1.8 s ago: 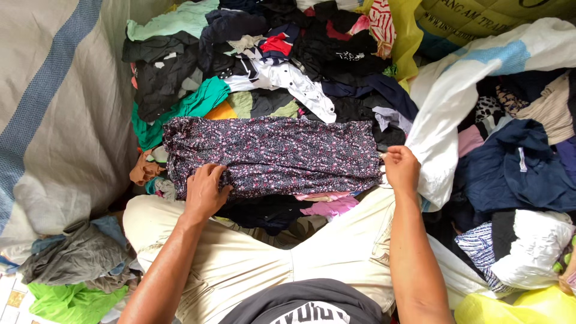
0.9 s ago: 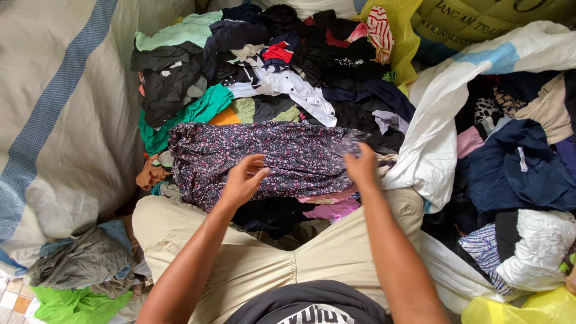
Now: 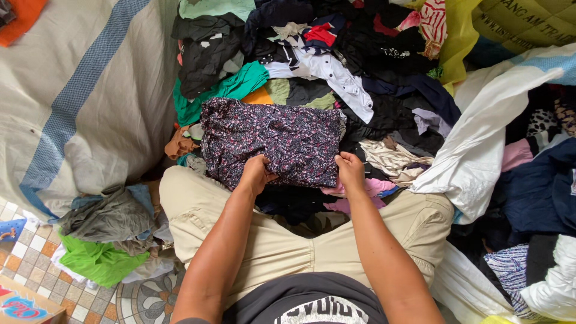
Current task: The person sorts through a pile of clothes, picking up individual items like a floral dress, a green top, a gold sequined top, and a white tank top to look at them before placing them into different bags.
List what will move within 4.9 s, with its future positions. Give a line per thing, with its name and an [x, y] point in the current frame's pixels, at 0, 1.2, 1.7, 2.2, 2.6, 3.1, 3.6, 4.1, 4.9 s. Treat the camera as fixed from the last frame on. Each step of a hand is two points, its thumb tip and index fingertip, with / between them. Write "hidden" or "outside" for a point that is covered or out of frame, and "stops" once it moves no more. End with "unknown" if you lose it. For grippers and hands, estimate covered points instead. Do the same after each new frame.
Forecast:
dark floral dress: [273, 144] [328, 149] [320, 146] [285, 150] [289, 148] [284, 156] [292, 172] [346, 195] [322, 188]
left hand: [269, 161]/[269, 159] [245, 149]/[244, 151] [252, 155]/[252, 155] [251, 155]/[254, 153] [249, 151]/[243, 151] [273, 141]/[294, 156] [306, 169]/[302, 160] [356, 210]/[333, 152] [279, 171]/[282, 176]
right hand: [335, 155]/[340, 152] [394, 146]/[399, 135] [377, 140]/[382, 123] [291, 155]/[294, 138] [310, 149]/[320, 147] [283, 212]/[268, 191] [311, 218]/[310, 208] [364, 201]/[367, 163] [395, 166]/[356, 158]

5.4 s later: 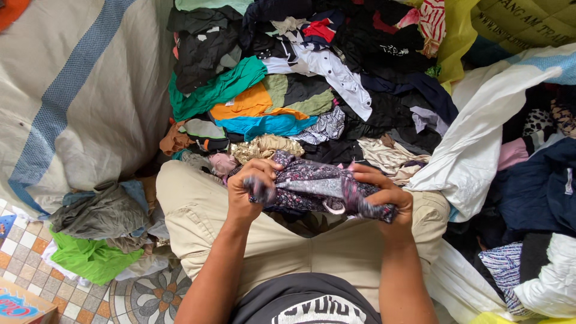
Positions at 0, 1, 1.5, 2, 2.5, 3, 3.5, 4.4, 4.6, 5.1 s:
dark floral dress: [317, 187] [314, 186] [290, 152] [310, 193] [337, 210] outside outside [564, 212] stops
gold sequined top: [265, 148] [265, 148] [265, 148] [265, 148] [265, 148] [265, 148] [265, 148] [265, 148] [265, 148] [275, 158]
left hand: [283, 189]/[273, 187] [273, 184]/[268, 185] [316, 186]/[311, 170] [286, 176]/[296, 179] [306, 170]/[313, 171] [309, 177]/[329, 185] [300, 177]/[318, 184] [252, 155]/[257, 150] [254, 156]/[251, 151] [266, 167]/[252, 152]
right hand: [372, 209]/[362, 208] [376, 183]/[374, 187] [309, 197]/[296, 176] [350, 177]/[357, 162] [381, 232]/[367, 208] outside [555, 204]/[558, 218] [498, 173]/[499, 175] [377, 160]/[380, 154] [328, 181]/[328, 174]

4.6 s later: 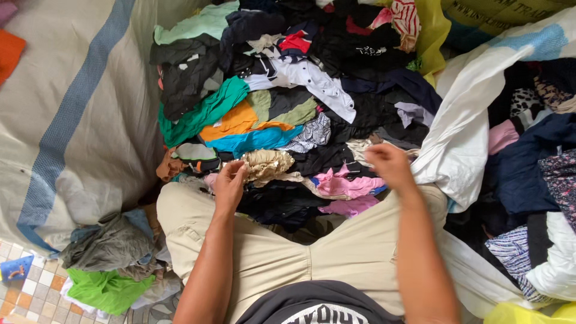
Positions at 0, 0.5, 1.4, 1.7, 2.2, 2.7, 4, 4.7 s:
green top: [203, 111] [203, 111] [203, 111] [206, 118] [247, 144] [259, 170] [309, 171] [297, 171]
gold sequined top: [266, 165] [263, 165] [219, 154] stops
left hand: [246, 167]/[243, 162] [259, 175]/[245, 162] [247, 124]/[238, 120] [243, 122]/[237, 115] [295, 190]/[294, 180] [244, 137]/[238, 150] [287, 176]/[288, 179] [259, 165]/[268, 160]
right hand: [366, 155]/[368, 149] [321, 181]/[320, 175] [290, 188]/[292, 161] [289, 189]/[293, 164] [300, 159]/[305, 155] [308, 212]/[301, 204] [283, 172]/[286, 165] [273, 189]/[280, 187]

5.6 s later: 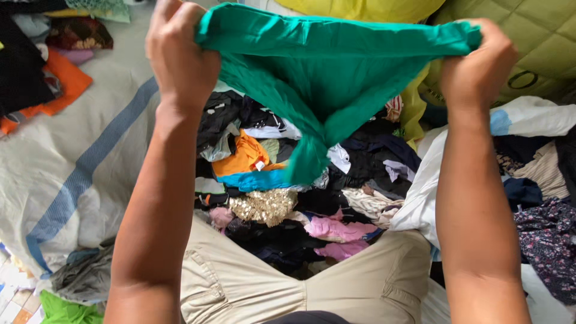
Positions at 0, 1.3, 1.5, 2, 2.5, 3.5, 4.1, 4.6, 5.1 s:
green top: [324, 72] [299, 185] [301, 206] [301, 207] [299, 206] [294, 214] [296, 205] [271, 216] [229, 95]
left hand: [198, 50]/[202, 32] [242, 202]/[245, 176] [245, 230]/[238, 214] [262, 192]/[254, 191] [252, 197]/[251, 192] [244, 200]/[226, 191] [245, 181]/[239, 161] [267, 177]/[264, 168] unknown
right hand: [457, 37]/[453, 25] [358, 222]/[354, 224] [352, 242]/[343, 243] [343, 201]/[353, 192] [338, 201]/[347, 201] [359, 208]/[369, 199] [355, 180]/[360, 177] [296, 233]/[294, 220] [416, 118]/[410, 117]

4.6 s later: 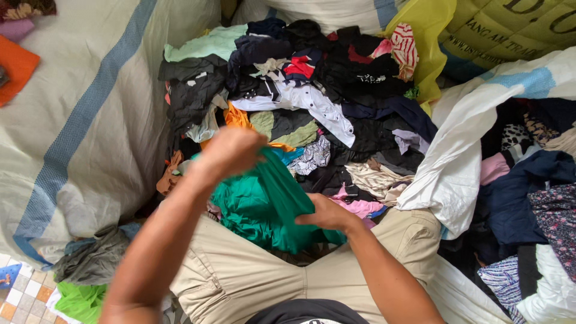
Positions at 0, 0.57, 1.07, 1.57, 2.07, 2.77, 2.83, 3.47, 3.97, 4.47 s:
green top: [265, 202] [200, 66] [288, 152] [283, 151] [288, 133] [289, 160] [289, 160] [288, 155] [288, 159] [289, 161]
right hand: [294, 219]/[292, 204] [440, 85]/[433, 85] [402, 206]/[397, 196] [404, 191]/[404, 186] [374, 176]/[384, 166] [396, 188]/[407, 179] [396, 188]/[407, 179] [387, 182]/[399, 168] [342, 119]/[340, 102] [375, 123]/[372, 118]

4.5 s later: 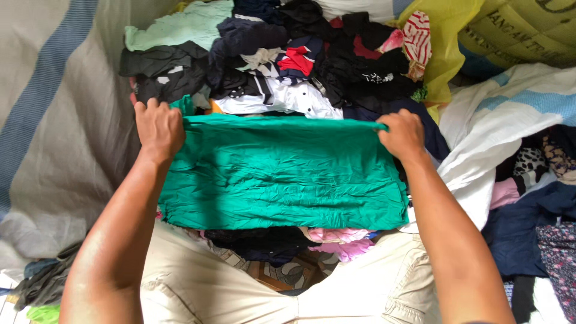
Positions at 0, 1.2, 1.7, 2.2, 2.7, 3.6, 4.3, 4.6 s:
green top: [284, 171] [284, 168] [245, 236] [328, 166] [317, 164] [307, 196] [291, 248] [298, 188]
left hand: [174, 120]/[175, 125] [249, 218]/[246, 210] [38, 217]/[47, 184] [272, 157]/[258, 143] [255, 168]/[253, 160] [263, 232]/[264, 226] [220, 220]/[219, 193] [145, 163]/[157, 144]
right hand: [382, 130]/[378, 123] [333, 219]/[330, 213] outside/[292, 316] [385, 202]/[389, 195] [389, 203]/[397, 199] [241, 232]/[250, 241] [404, 225]/[416, 233] [495, 145]/[482, 135]

